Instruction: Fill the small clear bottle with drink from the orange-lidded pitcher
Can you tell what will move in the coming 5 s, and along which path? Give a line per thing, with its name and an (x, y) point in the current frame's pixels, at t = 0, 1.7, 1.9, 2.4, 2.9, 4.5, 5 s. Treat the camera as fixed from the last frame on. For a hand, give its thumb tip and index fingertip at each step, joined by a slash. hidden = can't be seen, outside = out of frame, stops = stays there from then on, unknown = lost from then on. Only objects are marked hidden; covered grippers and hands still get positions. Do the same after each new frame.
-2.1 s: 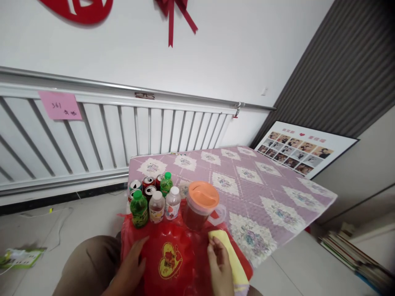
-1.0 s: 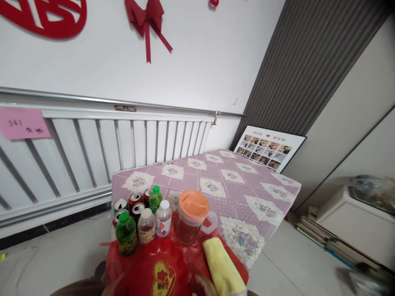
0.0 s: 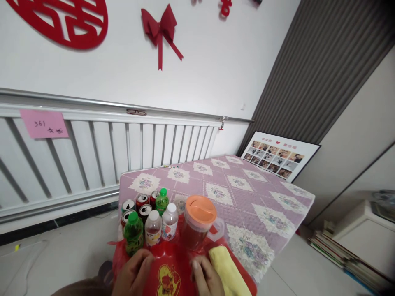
small clear plastic bottle: (170, 224) (170, 224) (170, 224) (167, 227) (167, 256) (166, 274) (165, 272)
white bottle cap: (172, 208) (172, 208) (172, 208) (174, 220) (178, 235) (165, 257) (167, 255)
left hand: (155, 247)/(155, 261) (159, 262)/(158, 256) unknown
right hand: (192, 253)/(193, 271) (188, 245)/(190, 253) (177, 223)/(176, 209) (171, 212)/(169, 204) (179, 242)/(172, 223) (174, 269)/(157, 249) (171, 264)/(161, 244)

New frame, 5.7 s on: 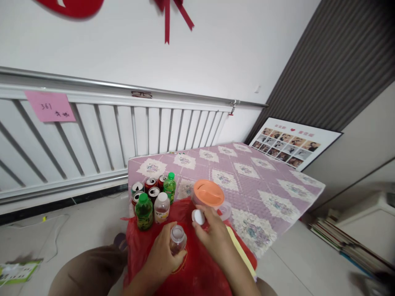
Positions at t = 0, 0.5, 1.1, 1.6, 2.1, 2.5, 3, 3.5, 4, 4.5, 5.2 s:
small clear plastic bottle: (178, 243) (178, 243) (173, 239) (173, 240) (173, 242) (174, 240) (176, 236) (176, 234) stops
white bottle cap: (198, 217) (208, 278) (206, 275) stops
orange-lidded pitcher: (207, 202) (207, 202) (207, 202) (207, 202) (207, 201) (203, 194) (213, 209) (210, 235) (202, 237) (198, 239) (194, 239)
left hand: (181, 251)/(177, 224) (181, 251)/(177, 225) (176, 245)/(171, 222) (174, 246)/(171, 222) (171, 250)/(171, 224) (173, 250)/(172, 222) (175, 248)/(174, 220) (177, 247)/(174, 220) stops
right hand: (197, 223)/(194, 209) (211, 280)/(203, 268) (222, 259)/(220, 247) (230, 207)/(224, 209) (226, 202)/(226, 215) (222, 191)/(224, 204) (241, 198)/(245, 213) (242, 221)/(239, 235) (232, 221)/(238, 238) (228, 222)/(237, 241) (224, 222)/(233, 239)

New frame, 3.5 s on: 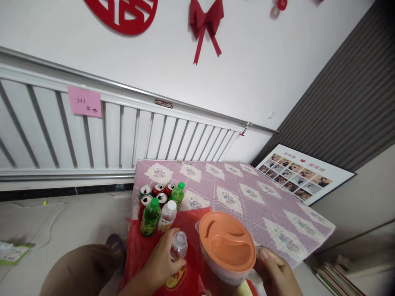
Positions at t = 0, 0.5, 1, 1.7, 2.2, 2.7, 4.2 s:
orange-lidded pitcher: (225, 256) (216, 256) (212, 257) stops
right hand: (255, 247)/(249, 262) (245, 246)/(247, 266) (240, 246)/(246, 268) (235, 244)/(242, 266) (234, 242)/(240, 264) stops

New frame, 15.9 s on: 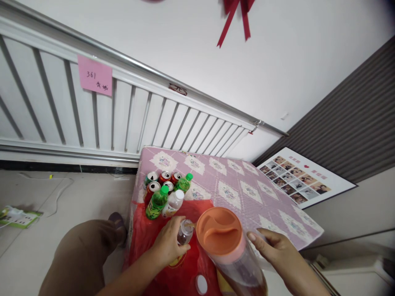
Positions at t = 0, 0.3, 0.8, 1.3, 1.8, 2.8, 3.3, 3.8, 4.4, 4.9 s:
orange-lidded pitcher: (227, 248) (227, 249) (227, 249) (225, 250) (220, 249) (230, 226) (212, 208) (210, 209) (209, 213) (209, 213)
right hand: (245, 230)/(255, 251) (244, 231)/(255, 251) (244, 230)/(250, 250) (242, 231)/(249, 251) (241, 237)/(247, 259) (254, 233)/(251, 247) (229, 215)/(226, 225) (228, 221)/(222, 219) (199, 292)/(196, 268) (205, 278)/(203, 262)

